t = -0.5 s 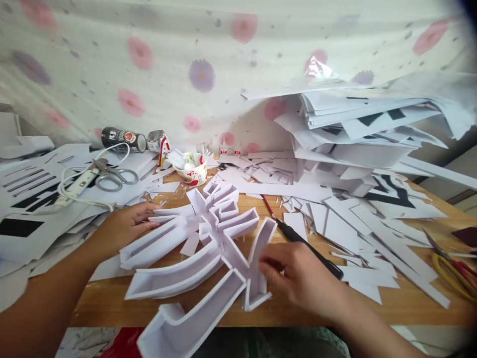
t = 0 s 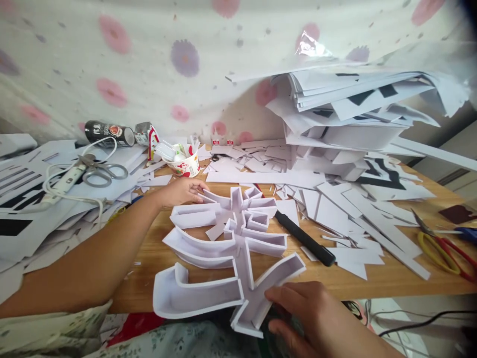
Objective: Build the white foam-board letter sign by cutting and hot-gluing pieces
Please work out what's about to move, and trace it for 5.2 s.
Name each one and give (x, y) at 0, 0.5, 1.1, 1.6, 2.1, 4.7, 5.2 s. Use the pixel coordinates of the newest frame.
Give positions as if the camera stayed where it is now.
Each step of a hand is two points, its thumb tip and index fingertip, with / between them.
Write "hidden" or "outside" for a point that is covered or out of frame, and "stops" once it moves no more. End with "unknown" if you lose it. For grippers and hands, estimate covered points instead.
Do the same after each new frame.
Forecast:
white foam-board letter: (237, 251) (242, 253) (243, 258) (234, 232) (240, 201) (223, 228) (223, 228)
white foam-board strip: hidden hidden hidden hidden hidden (355, 188) (329, 234)
left hand: (206, 201)/(209, 193) (196, 188)/(198, 185) (204, 195)/(212, 190) (194, 194)/(197, 195) (160, 172)/(169, 173) unknown
right hand: (279, 329)/(268, 321) (300, 239)/(298, 224) (290, 299)/(278, 286) (284, 238)/(294, 256) (275, 174)/(270, 177) (371, 182)/(368, 173) (328, 238)/(325, 234)

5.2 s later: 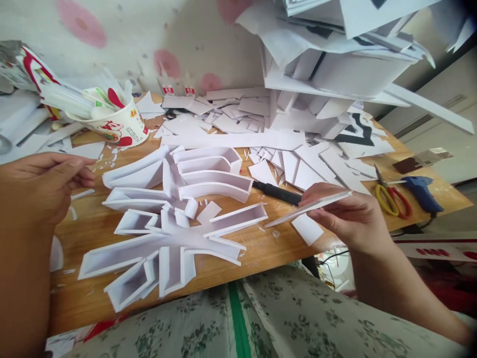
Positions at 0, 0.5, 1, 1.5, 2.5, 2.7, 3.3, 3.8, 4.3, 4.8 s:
white foam-board letter: (173, 219) (173, 219) (192, 212) (185, 209) (177, 189) stops
black utility knife: (277, 193) (277, 193) (277, 193) (277, 193) (277, 193) (292, 203) (336, 246) (288, 262) (282, 252) (281, 236)
white foam-board strip: (309, 209) (286, 239) (266, 256) (274, 252) (271, 258) (276, 271) (271, 271) (274, 270) (273, 265) (275, 263)
right hand: (308, 213)/(306, 211) (293, 242)/(277, 245) (272, 253)/(267, 261) (279, 253)/(274, 256) (272, 261)/(265, 262) (281, 210)/(272, 201) (340, 266)/(326, 241) (301, 285)/(286, 256) (295, 272)/(283, 248) (296, 245)/(280, 227)

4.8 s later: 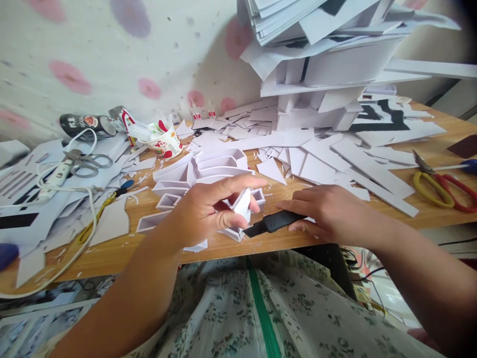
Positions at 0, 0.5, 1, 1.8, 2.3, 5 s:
black utility knife: (282, 220) (288, 210) (316, 232) (330, 217) (301, 263) (281, 243)
white foam-board strip: (241, 207) (242, 212) (231, 234) (287, 238) (283, 231) (252, 239)
left hand: (252, 223)/(264, 182) (248, 228)/(258, 185) (225, 251)/(228, 205) (257, 257)/(274, 243) (255, 252)/(271, 238) (243, 238)/(239, 246)
right hand: (291, 224)/(277, 209) (296, 211)/(283, 201) (305, 242)/(289, 216) (306, 227)/(304, 219) (324, 298)/(299, 247) (257, 238)/(268, 230)

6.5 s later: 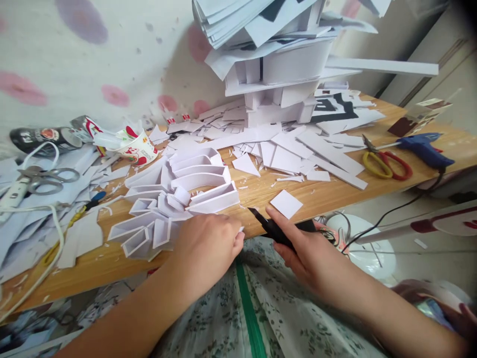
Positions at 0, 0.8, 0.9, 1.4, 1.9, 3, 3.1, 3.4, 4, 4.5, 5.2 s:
black utility knife: (276, 232) (257, 230) (257, 230) (253, 228) (250, 226) (263, 237) (262, 235) (261, 234) (266, 242) (291, 269) (255, 242)
white foam-board strip: (241, 230) (245, 226) (246, 227) (246, 229) (243, 228) (251, 230) (249, 227) (247, 226) (250, 230) (252, 231) (233, 260)
left hand: (234, 229)/(226, 242) (237, 227)/(235, 239) (237, 227)/(236, 239) (238, 227)/(236, 241) (235, 228)/(237, 235) (257, 250)/(258, 244) (257, 248)/(259, 241) (255, 244)/(258, 240) (253, 241)/(255, 240) (253, 244)/(258, 242) (222, 268)/(223, 257)
right hand: (279, 245)/(266, 210) (289, 266)/(256, 227) (290, 265)/(256, 228) (293, 268)/(254, 227) (288, 262)/(254, 226) (277, 249)/(256, 221) (274, 246)/(255, 219) (277, 247)/(255, 220) (303, 277)/(268, 236) (310, 284)/(280, 244) (235, 262)/(234, 214)

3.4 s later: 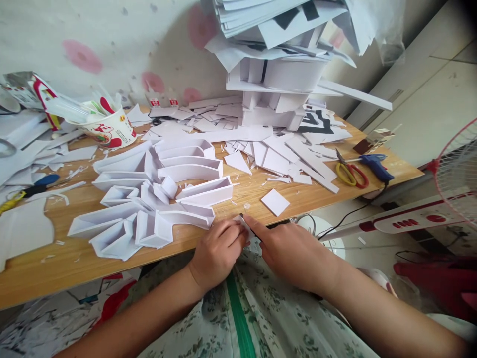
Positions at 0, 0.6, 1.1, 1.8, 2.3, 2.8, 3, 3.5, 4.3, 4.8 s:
black utility knife: (253, 230) (257, 237) (280, 262) (256, 234) (261, 232) (256, 231) (256, 231) (253, 234) (252, 233) (285, 215)
white foam-board strip: (241, 222) (243, 225) (245, 227) (235, 252) (237, 221) (238, 223) (239, 222) (240, 219) (235, 230) (221, 235)
left hand: (248, 239)/(251, 235) (245, 236)/(247, 235) (246, 239)/(251, 237) (227, 259)/(224, 249) (233, 225)/(235, 228) (237, 226)/(238, 230) (237, 227)/(239, 229) (236, 226)/(238, 231) (231, 232)/(235, 233) (214, 238)/(214, 237)
right hand: (268, 241)/(248, 216) (291, 268)/(259, 231) (296, 274)/(271, 239) (238, 254)/(234, 207) (265, 242)/(257, 208) (265, 244)/(254, 225) (266, 246)/(257, 230) (263, 246)/(256, 237) (261, 247)/(255, 235) (279, 225)/(276, 222)

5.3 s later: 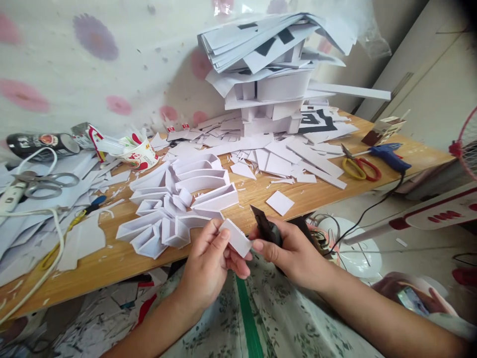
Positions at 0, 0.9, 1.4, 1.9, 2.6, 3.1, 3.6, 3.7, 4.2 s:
black utility knife: (268, 232) (257, 260) (261, 255) (261, 248) (269, 224) (258, 252) (270, 232) (269, 242) (274, 221)
white foam-board strip: (236, 238) (236, 260) (238, 259) (238, 263) (246, 269) (244, 272) (242, 261) (241, 258) (196, 217)
left hand: (233, 229)/(234, 234) (233, 244)/(235, 263) (234, 244)/(236, 263) (236, 245)/(237, 261) (242, 252)/(242, 269) (238, 252)/(244, 266) (241, 248)/(239, 259) (240, 245)/(239, 256) (201, 220)/(189, 241)
right hand: (252, 243)/(256, 249) (253, 246)/(259, 254) (258, 243)/(263, 250) (255, 237)/(261, 245) (267, 226)/(268, 230) (253, 243)/(260, 252) (252, 237)/(264, 246) (248, 245)/(258, 254) (255, 220)/(259, 224)

